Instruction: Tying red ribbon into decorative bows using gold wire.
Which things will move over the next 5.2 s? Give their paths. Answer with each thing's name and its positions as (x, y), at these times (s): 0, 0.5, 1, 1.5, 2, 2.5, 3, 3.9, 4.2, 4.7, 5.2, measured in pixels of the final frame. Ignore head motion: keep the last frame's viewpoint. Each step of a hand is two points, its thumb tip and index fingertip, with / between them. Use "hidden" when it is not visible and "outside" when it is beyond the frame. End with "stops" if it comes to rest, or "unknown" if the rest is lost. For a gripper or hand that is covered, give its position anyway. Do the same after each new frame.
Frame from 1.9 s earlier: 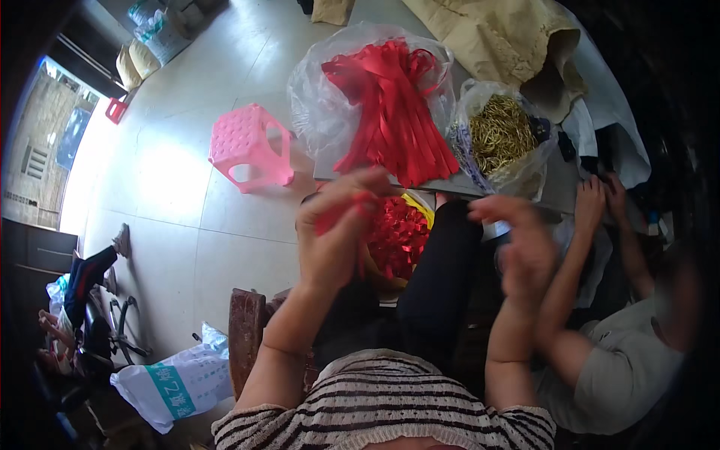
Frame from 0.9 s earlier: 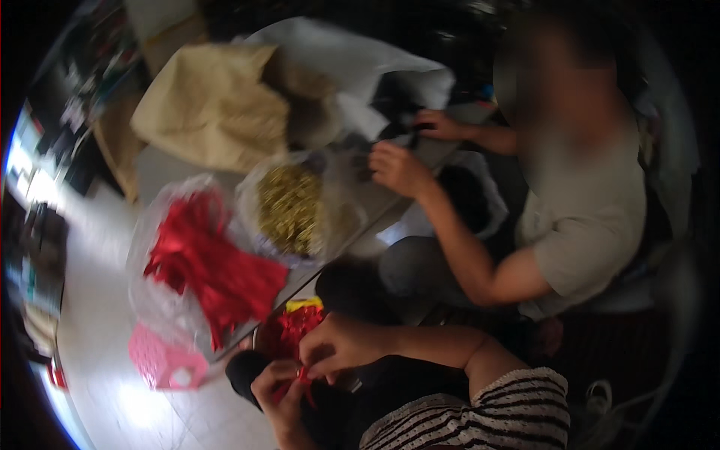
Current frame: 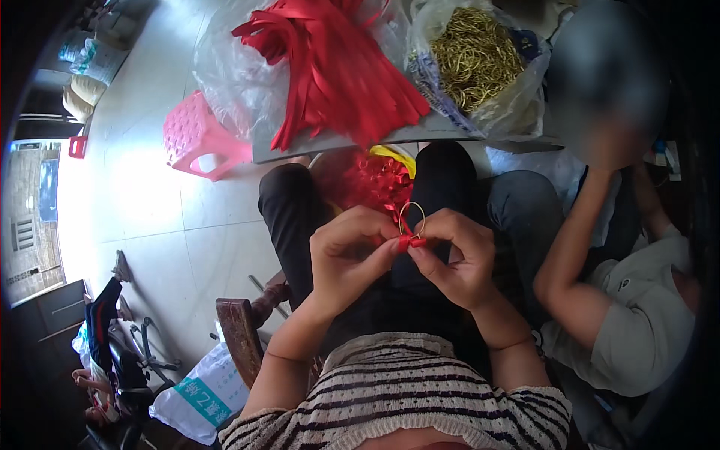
red satin ribbon: (409, 242) (386, 225) (385, 229) (424, 255) (411, 230) (418, 229) (413, 232) (411, 258) (410, 234) (406, 213) (408, 224)
gold wire loop: (412, 211) hidden hidden hidden (413, 221) (416, 221) (407, 219) (400, 248) (411, 225) hidden hidden
left hand: (398, 245)/(390, 236) (368, 224)/(358, 221) (386, 233)/(381, 221) (407, 266)/(412, 249) (404, 238)/(404, 223) (406, 243)/(404, 230) (405, 244)/(404, 230) (387, 258)/(379, 259) (399, 260)/(399, 237) (397, 228)/(398, 213) (405, 241)/(401, 229)
right hand: (408, 251)/(414, 242) (410, 229)/(419, 227) (408, 249)/(410, 235) (449, 222)/(405, 206) (418, 225)/(434, 216) (423, 223)/(436, 220) (418, 219)/(424, 225) (421, 243)/(434, 241) (418, 230)/(424, 224) (398, 250)/(388, 236) (410, 223)/(420, 209)

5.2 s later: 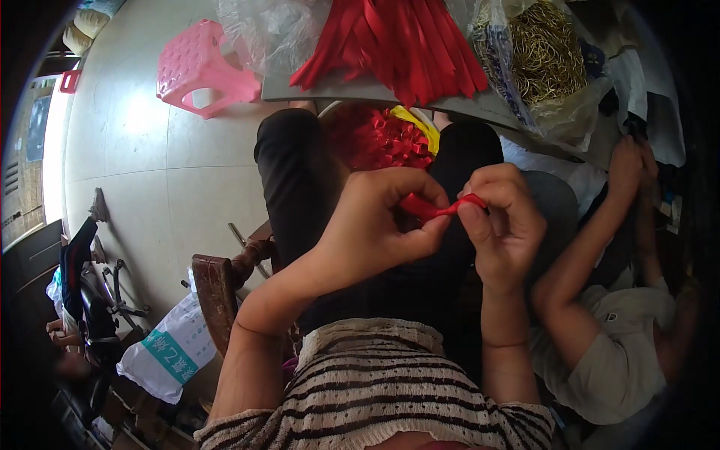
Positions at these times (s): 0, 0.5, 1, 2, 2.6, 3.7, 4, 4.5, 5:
red satin ribbon: (448, 209) (449, 245) hidden hidden hidden hidden hidden hidden hidden
red satin ribbon: hidden hidden hidden (412, 179) (397, 195) (492, 187) (497, 175) (460, 160) (452, 208)
left hand: (438, 227)/(435, 211) (436, 240)/(419, 245) (402, 183)/(398, 169) outside (411, 125)/(436, 137) (466, 217)/(477, 182) (458, 212)/(477, 183) (440, 200)/(454, 149) (447, 224)/(456, 187)
right hand: (454, 210)/(468, 196) (463, 240)/(466, 239) (469, 99)/(477, 88) (394, 276)/(389, 270) (393, 303)/(386, 294) (523, 150)/(536, 151) (524, 149)/(537, 146) (448, 195)/(460, 176) (471, 203)/(475, 196)

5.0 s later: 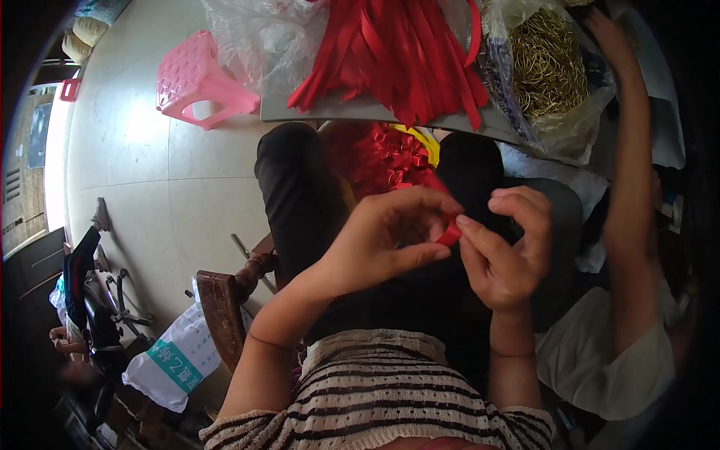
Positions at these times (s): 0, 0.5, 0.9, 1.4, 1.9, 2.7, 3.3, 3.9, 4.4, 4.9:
red satin ribbon: (451, 232) (450, 247) (417, 224) (436, 259) (432, 242) (498, 217) (459, 207) (465, 212) (464, 253) (465, 241)
gold wire loop: hidden hidden hidden hidden hidden (504, 167) (491, 201) (474, 195) (481, 235) (483, 218)
left hand: (447, 247)/(456, 211) (439, 258)/(440, 248) (420, 205)/(421, 197) (438, 252)/(447, 236) (434, 241)/(438, 233) (496, 221)/(495, 205) (466, 200)/(464, 191) (461, 213)/(458, 199) (459, 261)/(471, 238) (460, 250)/(457, 230)
right hand: (471, 226)/(474, 221) (461, 257)/(463, 237) (440, 274)/(453, 262) (452, 237)/(449, 228) (548, 104)/(549, 92) (522, 173)/(524, 171) (507, 197)/(506, 199) (487, 227)/(489, 211) (477, 251)/(491, 245) (470, 243)/(488, 239)

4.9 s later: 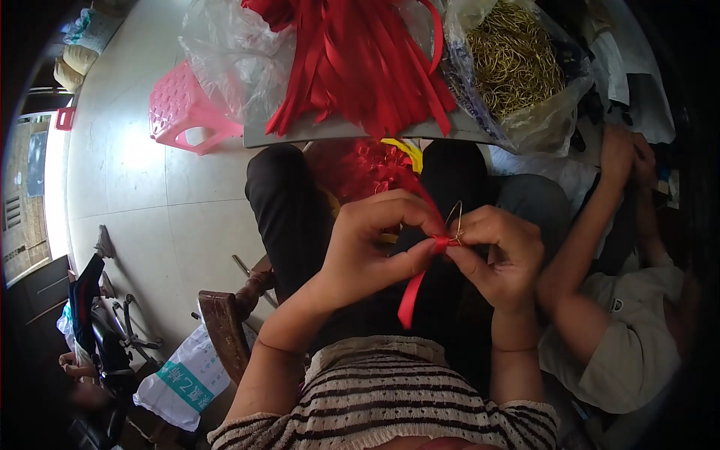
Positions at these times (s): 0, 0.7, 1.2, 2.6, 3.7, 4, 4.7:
red satin ribbon: (439, 244) (460, 237) (456, 223) (438, 232) (431, 230) (413, 213) (435, 233)
gold wire loop: (454, 220) (468, 221) hidden (442, 221) (432, 210) (429, 207) (440, 221)
left hand: (435, 253)/(430, 235) (440, 246)/(453, 225) (440, 233)/(441, 219) (431, 239)/(421, 241) (430, 255)/(428, 235) (427, 228)/(424, 222) (421, 233)/(421, 232)
right hand: (444, 246)/(460, 241) (478, 233)/(467, 212) (450, 229)/(468, 218) (448, 226)/(456, 223) (439, 246)/(453, 233) (420, 241)/(432, 228) (449, 222)/(462, 215)

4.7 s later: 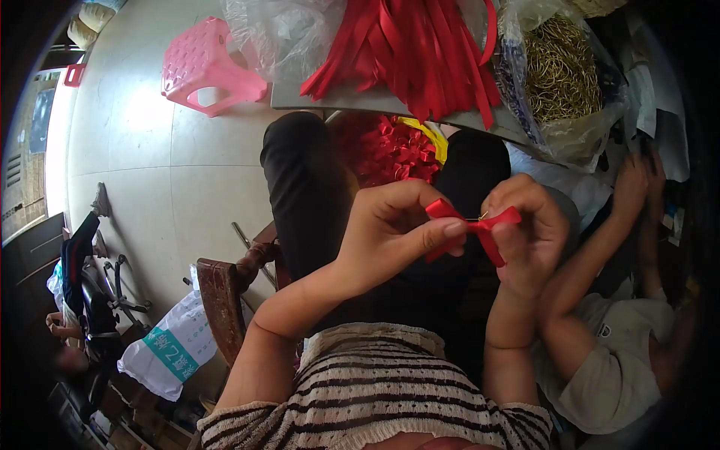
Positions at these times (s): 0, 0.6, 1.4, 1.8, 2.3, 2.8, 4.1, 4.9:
red satin ribbon: (475, 227) (468, 241) hidden hidden hidden hidden hidden hidden
red satin ribbon: hidden hidden (483, 105) (478, 107) (407, 190) (455, 210) (449, 211) (440, 213)
left hand: (462, 225)/(459, 224) (451, 233)/(442, 236) (437, 190)/(443, 155) (449, 178)/(465, 152) (270, 145)/(313, 106) (447, 202)/(463, 208) (440, 221)/(442, 188) (440, 215)/(440, 215)
right hand: (494, 219)/(502, 214) (475, 236)/(487, 236) (480, 158)/(487, 145) (483, 158)/(486, 152) (529, 234)/(530, 219) (450, 211)/(471, 206) (468, 211)/(470, 202) (466, 226)/(473, 214)

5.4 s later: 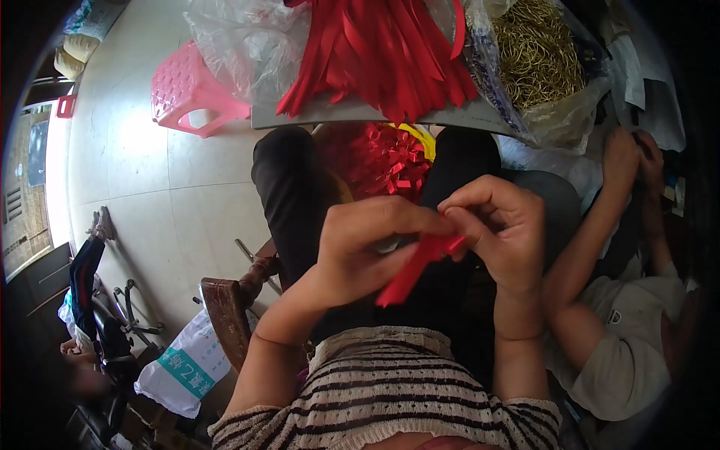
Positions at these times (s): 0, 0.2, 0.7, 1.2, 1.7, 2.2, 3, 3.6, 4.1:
red satin ribbon: (434, 246) (419, 230) (423, 232) (455, 231) (411, 185) (436, 231) (436, 202) (443, 252) (456, 216)
gold wire loop: hidden hidden hidden (478, 191) (468, 200) (457, 209) (455, 222) (454, 232) (449, 187)
left hand: (428, 242)/(432, 229) (421, 240)/(426, 218) (416, 230)/(420, 218) (461, 218)/(474, 205) (428, 189)/(431, 177) (444, 231)/(449, 216) (438, 207)/(441, 192) (437, 251)/(447, 231) (442, 220)/(431, 193)
right hand: (446, 216)/(448, 211) (449, 221)/(449, 214) (539, 89)/(543, 83) (491, 192)/(505, 190) (454, 214)/(455, 209) (463, 202)/(462, 194) (453, 215)/(458, 196) (452, 240)/(462, 233) (459, 231)/(465, 220)

